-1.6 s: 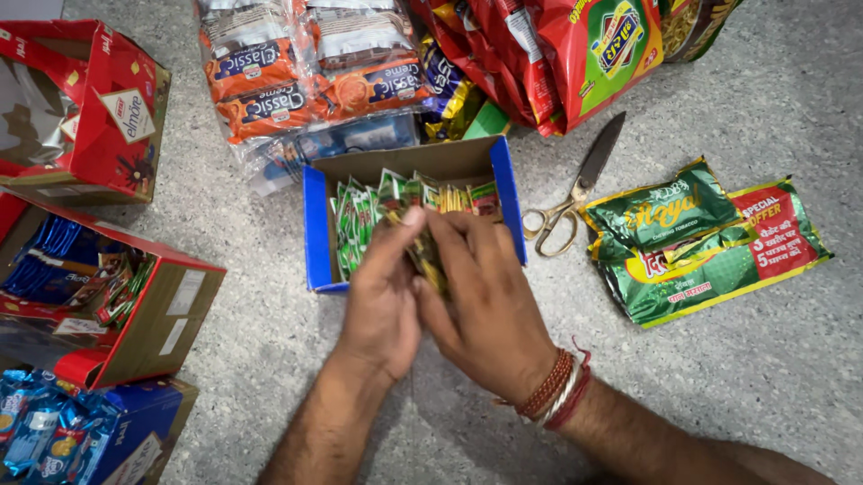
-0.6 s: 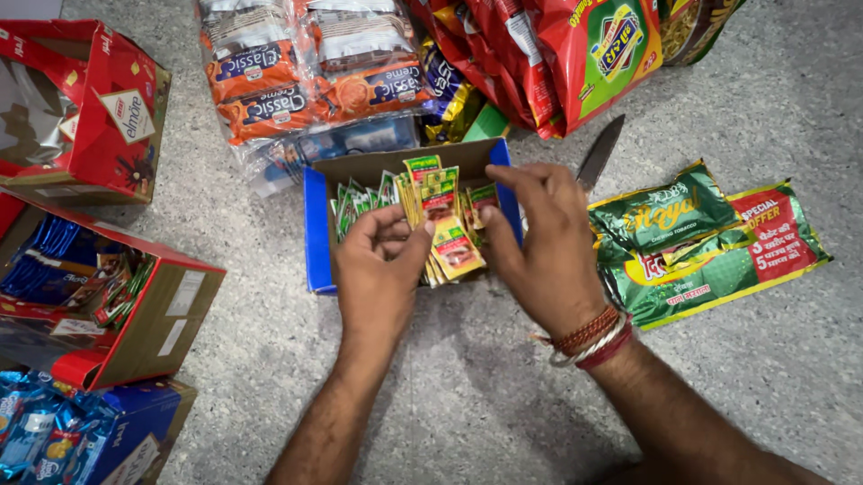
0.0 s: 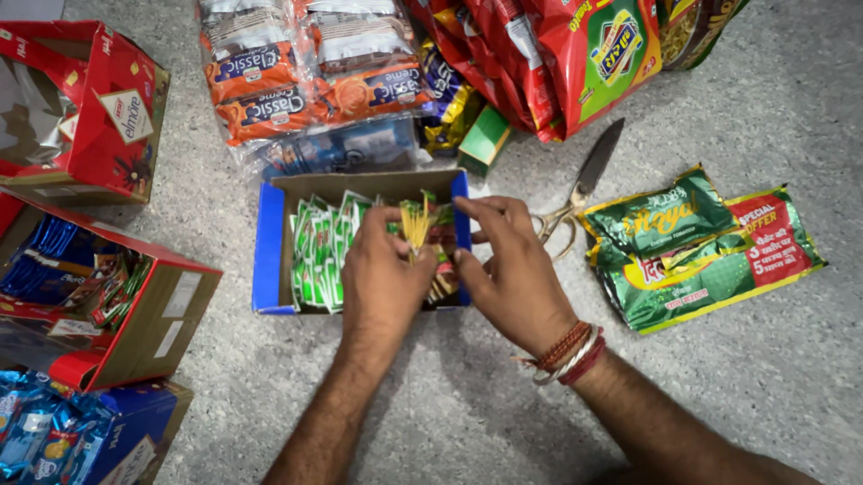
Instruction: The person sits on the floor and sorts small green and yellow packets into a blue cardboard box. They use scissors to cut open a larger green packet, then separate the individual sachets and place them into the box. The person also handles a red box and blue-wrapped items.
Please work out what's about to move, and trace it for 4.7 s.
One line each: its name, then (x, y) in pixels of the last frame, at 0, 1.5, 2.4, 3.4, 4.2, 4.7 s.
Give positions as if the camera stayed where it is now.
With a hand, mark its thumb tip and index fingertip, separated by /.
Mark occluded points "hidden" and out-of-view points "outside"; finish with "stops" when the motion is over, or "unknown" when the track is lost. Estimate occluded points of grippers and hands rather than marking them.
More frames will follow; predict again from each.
bunch of yellow sachets: (419, 232) (421, 243) (69, 283) stops
blue cardboard box of green sachets: (361, 242) (363, 243) (370, 242) (347, 251) (286, 281) (92, 300)
red cardboard box: (98, 294) (98, 294) (98, 294) (98, 294) (68, 271) outside
left hand: (428, 250)/(396, 215) (433, 258)/(420, 249) (336, 229)/(317, 205) (252, 265)/(260, 243) (101, 282)/(98, 268) (108, 248)/(49, 191)
right hand: (463, 257)/(461, 199) (461, 257)/(459, 200) (462, 266)/(478, 202) (452, 273)/(455, 235) (402, 296)/(418, 260) (293, 305)/(302, 274)

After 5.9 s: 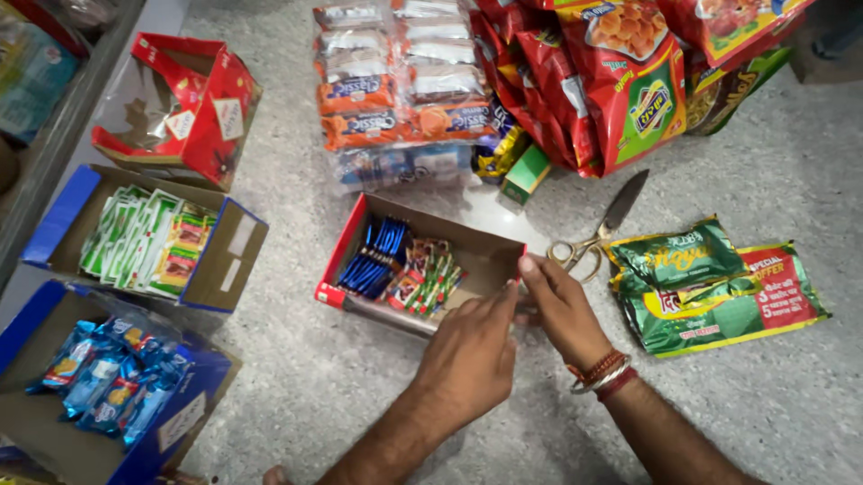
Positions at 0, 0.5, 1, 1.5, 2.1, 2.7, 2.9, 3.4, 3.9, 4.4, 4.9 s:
red cardboard box: (421, 267) (445, 298) (429, 300) (394, 327) (387, 326) (434, 315) (431, 312) (401, 320) (461, 273) (535, 264) (454, 277)
bunch of blue and green sachets: (399, 267) (399, 267) (424, 290) (380, 310) (369, 301) (417, 274) (342, 243) (181, 218) (219, 230) (285, 247) (300, 262)
left hand: (514, 348)/(511, 287) (417, 290)/(377, 245) (424, 302)/(379, 253) (437, 354)/(396, 280) (390, 319)/(372, 284) (411, 310)/(405, 274) (363, 260)/(364, 234) (211, 207)/(180, 178) (241, 221)/(217, 190) (300, 274)/(281, 255) (319, 286)/(279, 258)
right hand: (529, 267)/(514, 263) (534, 271)/(534, 251) (520, 282)/(520, 261) (486, 304)/(485, 296) (486, 301)/(488, 297) (517, 277)/(521, 263) (527, 286)/(514, 269) (500, 369)/(488, 353) (545, 266)/(534, 275) (600, 234)/(562, 223) (489, 384)/(503, 351)

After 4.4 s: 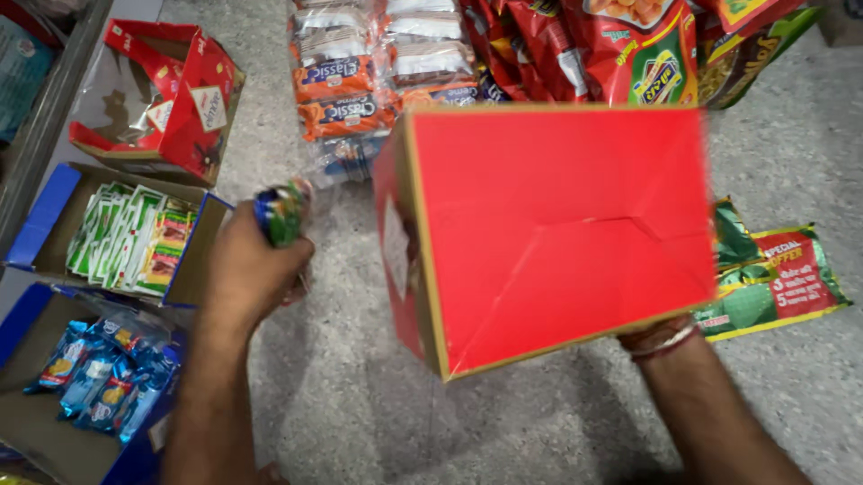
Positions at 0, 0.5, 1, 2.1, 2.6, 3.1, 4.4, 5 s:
red cardboard box: (542, 236) (453, 250) (482, 254) (475, 212) (548, 169) (557, 160) (465, 274) (466, 258)
bunch of blue and green sachets: (280, 218) (299, 233) (337, 239) (347, 268) (308, 266) stops
left hand: (297, 246)/(278, 226) (320, 258)/(278, 230) (346, 266)/(306, 216) (362, 213)/(365, 206) (450, 307)/(409, 182) (438, 333)/(395, 176) (385, 284)/(383, 248) (422, 265)/(395, 221)
right hand: (615, 203)/(573, 191) (487, 361)/(504, 328) (447, 362)/(423, 345) (593, 208)/(561, 208) (587, 224)/(548, 212) (586, 233)/(566, 227) (547, 232)/(577, 185) (550, 229)/(568, 178)

